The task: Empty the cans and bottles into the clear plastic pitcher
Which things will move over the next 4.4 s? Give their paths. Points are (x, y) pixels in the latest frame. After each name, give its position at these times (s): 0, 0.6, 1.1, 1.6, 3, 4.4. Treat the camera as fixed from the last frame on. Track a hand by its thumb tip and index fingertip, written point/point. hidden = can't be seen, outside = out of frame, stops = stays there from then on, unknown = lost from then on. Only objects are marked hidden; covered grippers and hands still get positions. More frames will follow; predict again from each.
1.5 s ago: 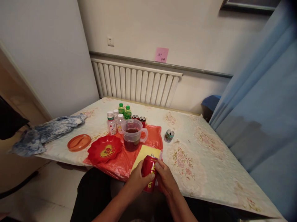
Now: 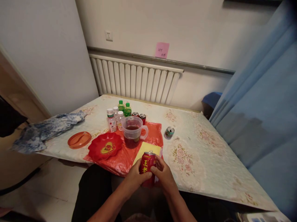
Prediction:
red can with yellow lettering: (148, 168) (147, 169) (146, 170) (146, 170) (139, 167) (126, 164)
left hand: (153, 173)/(150, 158) (148, 171)/(150, 159) (148, 172)/(150, 159) (147, 172)/(150, 160) (139, 178)/(141, 157) (126, 175)/(124, 155)
right hand: (151, 167)/(153, 154) (151, 168)/(152, 154) (149, 170)/(151, 155) (149, 171)/(151, 155) (146, 168)/(145, 157) unknown

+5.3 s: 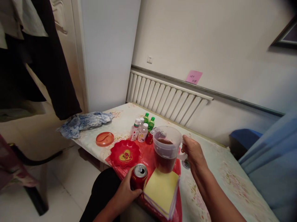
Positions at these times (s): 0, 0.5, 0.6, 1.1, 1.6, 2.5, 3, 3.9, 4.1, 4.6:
red can with yellow lettering: (139, 177) (143, 180) (143, 180) (144, 181) (145, 182) stops
clear plastic pitcher: (166, 150) (179, 175) (179, 177) (178, 184) stops
left hand: (138, 190)/(137, 167) (142, 193)/(141, 169) (142, 193)/(141, 168) (142, 193)/(142, 169) (143, 195)/(144, 171) (144, 195)/(145, 172) stops
right hand: (183, 135)/(185, 146) (193, 154)/(202, 169) (193, 156)/(203, 171) (188, 164)/(202, 175) (187, 165)/(201, 175) (184, 166)/(200, 176) stops

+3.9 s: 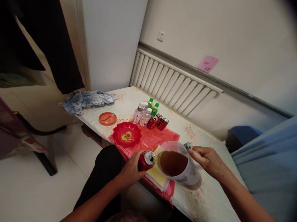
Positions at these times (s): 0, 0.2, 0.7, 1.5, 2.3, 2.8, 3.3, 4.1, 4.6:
red can with yellow lettering: (146, 161) (146, 161) (146, 161) (146, 162) (145, 158) (143, 160) (144, 160) (169, 170) (196, 168)
clear plastic pitcher: (179, 165) (179, 165) (178, 165) (177, 165) (172, 158) (161, 132) (154, 134) (154, 131) (154, 131)
left hand: (145, 170)/(146, 152) (144, 170)/(146, 153) (144, 170)/(146, 153) (143, 172)/(146, 153) (142, 169)/(144, 150) (140, 171)/(143, 152) (142, 170)/(144, 151) (168, 182)/(169, 161) (166, 161)/(165, 160)
right hand: (187, 150)/(201, 159) (187, 150)/(201, 159) (186, 150)/(200, 159) (185, 151)/(198, 160) (185, 143)/(193, 154) (177, 128)/(178, 135) (169, 131)/(168, 138) (167, 181)/(168, 162) (194, 169)/(199, 163)

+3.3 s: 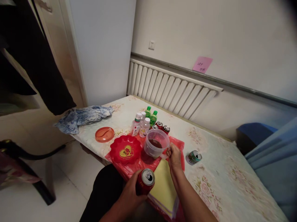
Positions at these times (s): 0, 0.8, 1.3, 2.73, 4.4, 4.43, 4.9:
red can with yellow lettering: (145, 183) (174, 194) (206, 184) (205, 163) stops
dark red can with black rim: (166, 130) (166, 130) (166, 130) (166, 130) (174, 138) (175, 140) (185, 177)
left hand: (144, 196)/(145, 171) (177, 211)/(174, 181) (172, 178)/(171, 177) (168, 178)/(168, 174) (162, 178)/(165, 179) (162, 178)/(165, 179) (170, 187)/(170, 173)
right hand: (170, 143)/(170, 151) (175, 210)/(173, 184) (206, 185)/(211, 177) (201, 165)/(206, 163) (175, 136)/(181, 132) (177, 138)/(183, 133) (190, 181)/(194, 166)

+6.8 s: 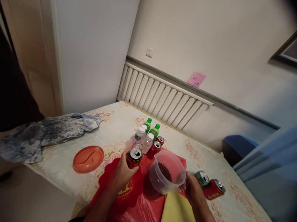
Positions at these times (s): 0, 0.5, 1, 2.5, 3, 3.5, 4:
left hand: (136, 165)/(132, 150) (134, 167)/(133, 149) (134, 169)/(134, 150) (133, 172)/(135, 152) stops

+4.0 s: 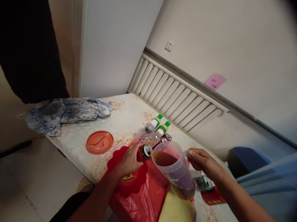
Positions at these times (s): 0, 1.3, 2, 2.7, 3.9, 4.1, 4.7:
clear plastic pitcher: (175, 169) (174, 169) (176, 168) (173, 169) (184, 176) (188, 179) (189, 184)
dark red can with black rim: (144, 153) (143, 153) (144, 153) (145, 153) (150, 183) (163, 203) outside
left hand: (140, 162)/(145, 144) (140, 162)/(145, 144) (142, 161)/(144, 143) (143, 161)/(144, 143) (155, 192)/(146, 167) (169, 220)/(157, 183) outside
right hand: (187, 151)/(194, 163) (186, 152)/(193, 164) (199, 161)/(202, 174) (195, 171)/(198, 183) (202, 176)/(198, 188) (206, 178)/(197, 185) outside

